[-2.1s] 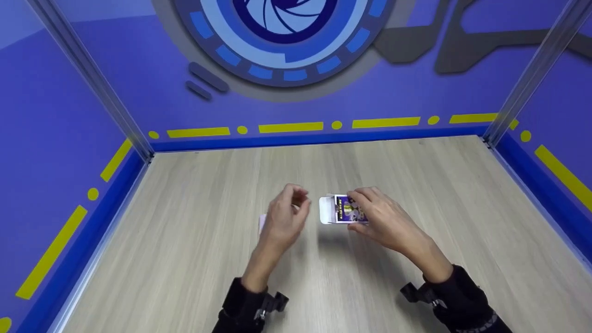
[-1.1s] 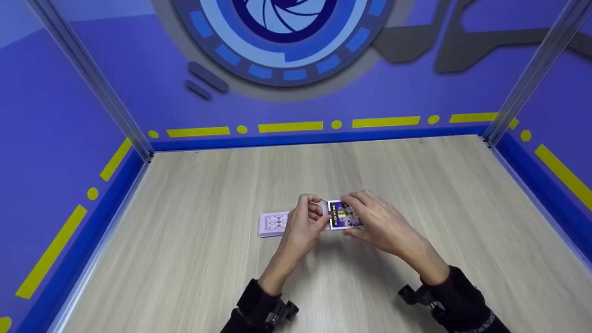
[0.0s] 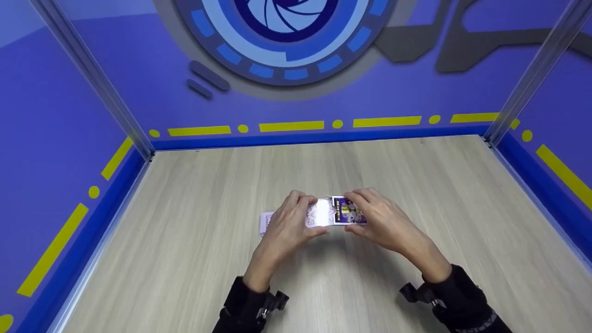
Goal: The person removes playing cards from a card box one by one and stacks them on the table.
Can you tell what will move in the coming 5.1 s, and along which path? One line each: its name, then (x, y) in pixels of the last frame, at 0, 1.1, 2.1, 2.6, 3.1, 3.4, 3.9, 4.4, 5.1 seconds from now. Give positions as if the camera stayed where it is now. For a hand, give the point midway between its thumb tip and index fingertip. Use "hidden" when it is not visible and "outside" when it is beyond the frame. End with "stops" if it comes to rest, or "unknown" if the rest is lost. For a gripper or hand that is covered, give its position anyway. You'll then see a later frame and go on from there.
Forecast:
pink-backed playing card: (320, 212) (281, 202) (277, 219) (280, 222) (280, 221) (275, 224) stops
left hand: (324, 218) (287, 208) (279, 220) (281, 223) (281, 224) (281, 210) (311, 203) (329, 211) (327, 214)

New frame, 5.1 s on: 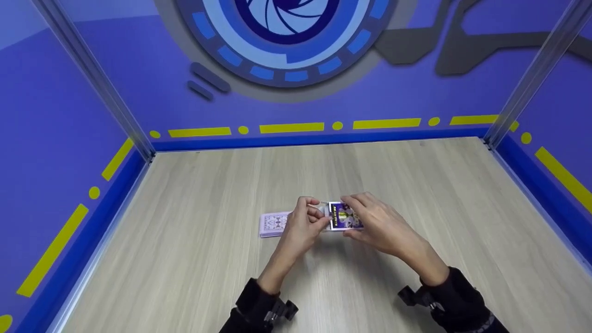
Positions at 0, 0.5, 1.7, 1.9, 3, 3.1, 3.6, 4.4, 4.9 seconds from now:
pink-backed playing card: hidden (323, 212) (316, 210) (311, 208) (277, 212) (281, 214) (283, 219) (283, 222) (277, 222)
left hand: (327, 215) (317, 203) (321, 216) (316, 214) (283, 213) (284, 214) (286, 220) (285, 226) (284, 219)

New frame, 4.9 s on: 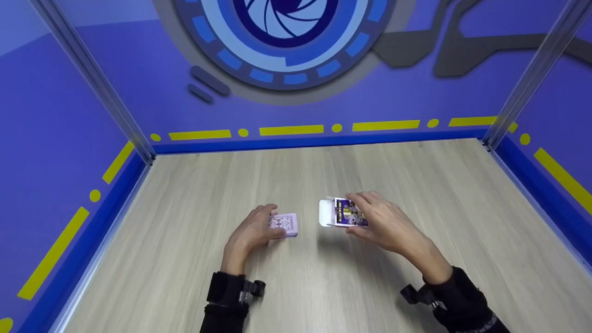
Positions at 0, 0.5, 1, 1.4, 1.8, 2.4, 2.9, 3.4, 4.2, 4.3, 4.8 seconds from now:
pink-backed playing card: hidden hidden hidden hidden hidden (321, 215) (317, 216) (317, 217) (288, 209) (284, 210) (278, 219)
left hand: (283, 221) (297, 200) (326, 211) (330, 214) (328, 216) (317, 207) (316, 212) (323, 221) (292, 212) (288, 213) (281, 222)

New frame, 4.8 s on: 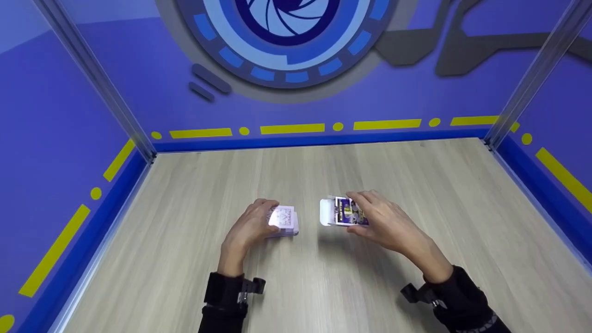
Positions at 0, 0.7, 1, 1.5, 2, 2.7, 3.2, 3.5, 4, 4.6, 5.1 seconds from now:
left hand: (282, 220) (284, 224) (285, 225) (285, 226) (284, 213) (313, 201) (329, 211) (328, 213) (328, 213) (315, 204) (320, 208)

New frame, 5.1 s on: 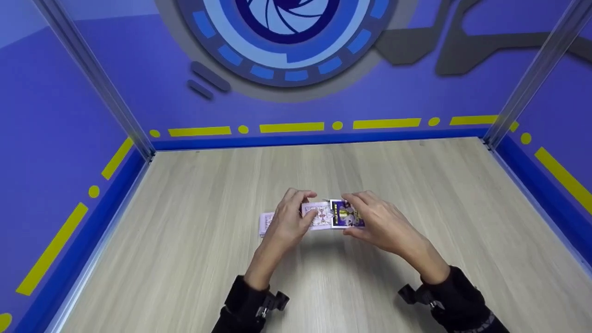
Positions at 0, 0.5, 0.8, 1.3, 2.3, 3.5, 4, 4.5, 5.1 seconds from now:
pink-backed playing card: (318, 216) (316, 214) (315, 211) (294, 204) (281, 218) (276, 222) stops
left hand: (319, 207) (328, 220) (322, 216) (296, 209) (282, 222) (280, 212) (309, 200) (326, 209) (328, 212)

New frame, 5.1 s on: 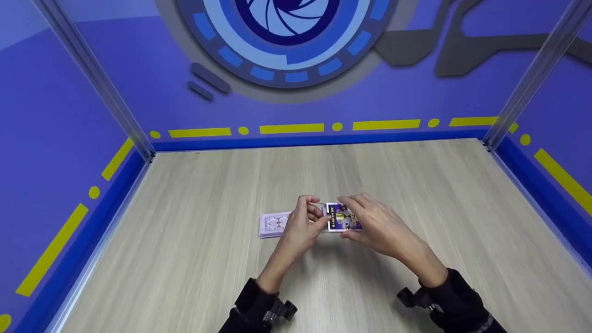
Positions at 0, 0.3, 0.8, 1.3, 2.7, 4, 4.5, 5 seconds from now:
pink-backed playing card: hidden (323, 216) (322, 215) (315, 213) (278, 203) (280, 219) stops
left hand: (327, 213) (325, 211) (321, 206) (315, 207) (282, 207) (283, 224) (283, 226) (282, 209)

